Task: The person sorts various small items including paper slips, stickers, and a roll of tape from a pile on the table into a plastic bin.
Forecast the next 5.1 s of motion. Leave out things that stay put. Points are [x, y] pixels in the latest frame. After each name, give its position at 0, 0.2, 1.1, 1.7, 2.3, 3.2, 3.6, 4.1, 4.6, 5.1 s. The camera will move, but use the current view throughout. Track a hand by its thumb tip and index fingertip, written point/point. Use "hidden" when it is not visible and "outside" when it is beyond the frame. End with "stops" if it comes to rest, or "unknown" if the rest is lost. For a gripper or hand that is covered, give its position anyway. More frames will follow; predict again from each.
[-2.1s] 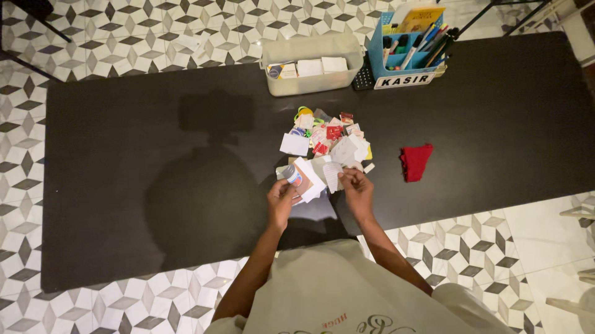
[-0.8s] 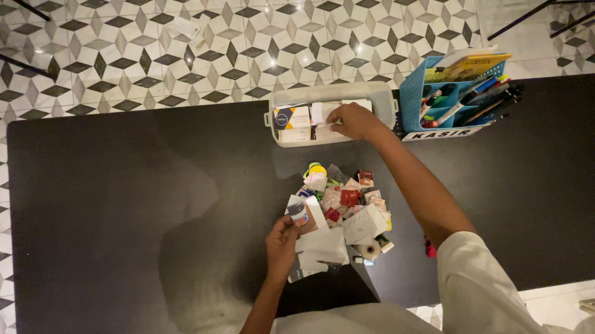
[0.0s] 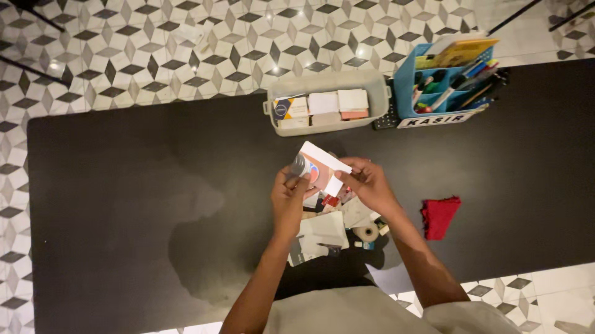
white card with orange and blue picture: [321, 169] [330, 172] [333, 115] [330, 120] [328, 120] [326, 120] [326, 121] [324, 123] [330, 120] [330, 120]
left hand: [306, 176]/[301, 165] [309, 173]/[304, 160] [316, 115]/[313, 102] [307, 114]/[307, 110] [299, 112]/[304, 104] [307, 114]/[304, 106] [309, 123]/[303, 100] [308, 124]/[304, 111] [317, 128]/[312, 110] [302, 255]/[283, 234]
right hand: [338, 175]/[335, 164] [348, 174]/[343, 164] [355, 101]/[347, 95] [348, 109]/[346, 102] [349, 109]/[348, 105] [344, 112]/[343, 105] [341, 108]/[344, 103] [344, 112]/[344, 108] [371, 116]/[371, 104] [362, 248]/[362, 239]

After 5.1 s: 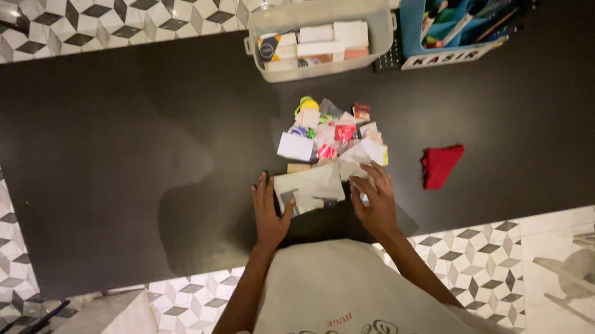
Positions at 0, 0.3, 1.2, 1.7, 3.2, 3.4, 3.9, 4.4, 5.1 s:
white card with gray stripe: [316, 188] [316, 194] [323, 193] [319, 203] [314, 83] [315, 81] [316, 69] [310, 69] [311, 66]
left hand: [293, 199]/[272, 179] [298, 210]/[275, 186] [313, 217]/[314, 210] [303, 212]/[302, 203] [288, 67]/[289, 70] [291, 69]/[293, 61] [300, 63]/[293, 55] [285, 63]/[285, 53] [299, 62]/[291, 52]
right hand: [353, 189]/[353, 179] [326, 218]/[333, 193] [329, 222]/[341, 204] [338, 210]/[339, 206] [332, 66]/[333, 61] [333, 67]/[333, 56] [335, 50]/[333, 45] [343, 59]/[327, 51] [340, 55]/[332, 57]

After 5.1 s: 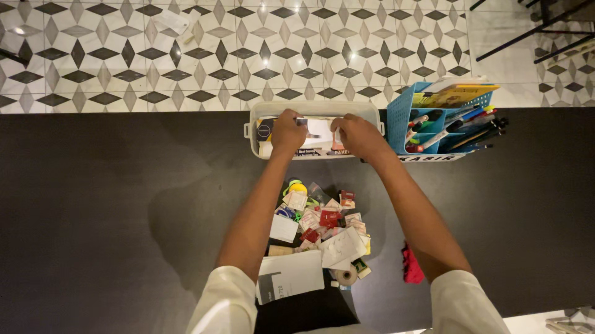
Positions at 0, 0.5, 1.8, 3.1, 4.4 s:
left hand: [304, 128]/[298, 118] [300, 124]/[297, 116] [301, 129]/[301, 122] [304, 222]/[298, 198] [286, 260]/[270, 235]
right hand: [342, 130]/[335, 130] [345, 132]/[337, 128] [346, 142]/[332, 133] [358, 211]/[355, 195] [351, 272]/[374, 260]

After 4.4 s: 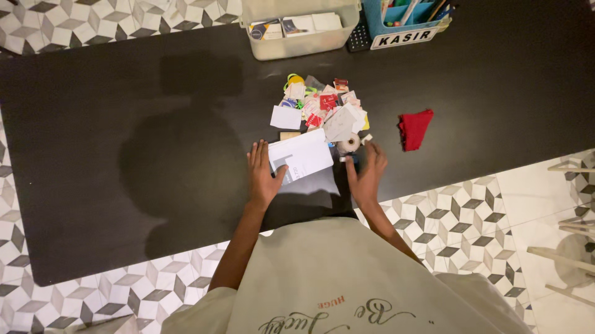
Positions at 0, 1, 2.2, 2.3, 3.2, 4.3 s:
white card with red logo and hexagon: [341, 123] [341, 123] [342, 116] [345, 117] [317, 142] [298, 147]
white square paper slip: hidden hidden hidden hidden [350, 124] [340, 130]
left hand: [286, 166]/[265, 143] [282, 168]/[266, 146] [284, 167]/[262, 145] [284, 166]/[261, 144] [305, 144]/[311, 138] [285, 152]/[291, 146]
right hand: [347, 159]/[366, 141] [320, 173]/[330, 153] [357, 114]/[360, 115] [361, 113]/[362, 113] [334, 146]/[339, 134] [352, 134]/[355, 132]

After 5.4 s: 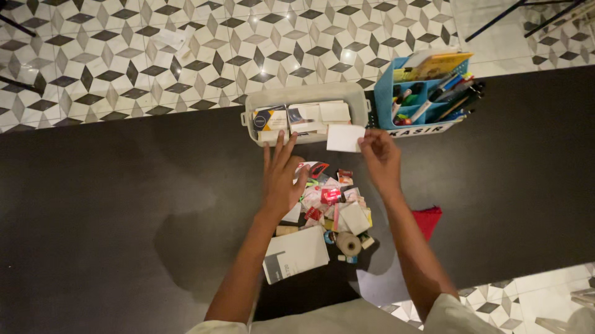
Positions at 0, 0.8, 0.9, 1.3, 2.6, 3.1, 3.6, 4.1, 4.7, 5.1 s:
white card with red logo and hexagon: [311, 170] [308, 170] [309, 170] [310, 169] [322, 150] [309, 120] [285, 123] [270, 136] [274, 140] [277, 139]
white square paper slip: [345, 138] [307, 118] [308, 118] [314, 117] stops
left hand: [306, 168]/[302, 165] [305, 167]/[301, 166] [304, 167]/[300, 167] [305, 163]/[301, 163] [289, 163]/[289, 157] [304, 160]/[299, 138] [261, 153]/[244, 132] [258, 153]/[247, 131] stops
right hand: [362, 141]/[364, 136] [319, 120]/[318, 113] [321, 118]/[318, 113] [324, 118]/[323, 115] [328, 164]/[329, 147] [321, 127]/[318, 115] [295, 135]/[289, 117] [276, 142]/[269, 129] [284, 140]/[269, 129] [283, 135]/[268, 122]

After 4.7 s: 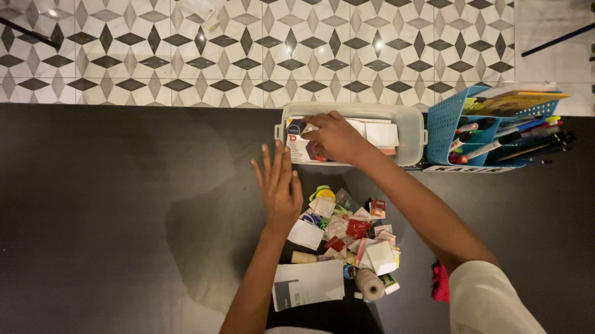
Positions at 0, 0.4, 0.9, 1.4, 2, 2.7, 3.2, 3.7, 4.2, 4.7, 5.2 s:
white card with red logo and hexagon: [305, 148] [309, 149] [320, 144] stops
folded white paper: [381, 257] [381, 257] [381, 257] [381, 257] [381, 257] [391, 264] [408, 243] [398, 287] [395, 289] [388, 248] [411, 201]
left hand: [292, 172]/[286, 147] [294, 175]/[287, 150] [299, 219]/[289, 194] [309, 288]/[287, 257] [315, 277]/[295, 248] [318, 287]/[290, 259] [320, 280]/[290, 257] [384, 278]/[382, 257] [377, 272]/[380, 264] [371, 239]/[372, 231] [367, 216]/[363, 200]
right hand: [318, 152]/[303, 139] [319, 149]/[305, 133] [385, 233]/[384, 222] [376, 295]/[402, 279] [382, 288]/[412, 272] [390, 266]/[403, 252] [404, 243]/[408, 238] [401, 292]/[407, 287] [397, 285]/[399, 281] [399, 257]/[400, 242] [429, 203]/[426, 195]

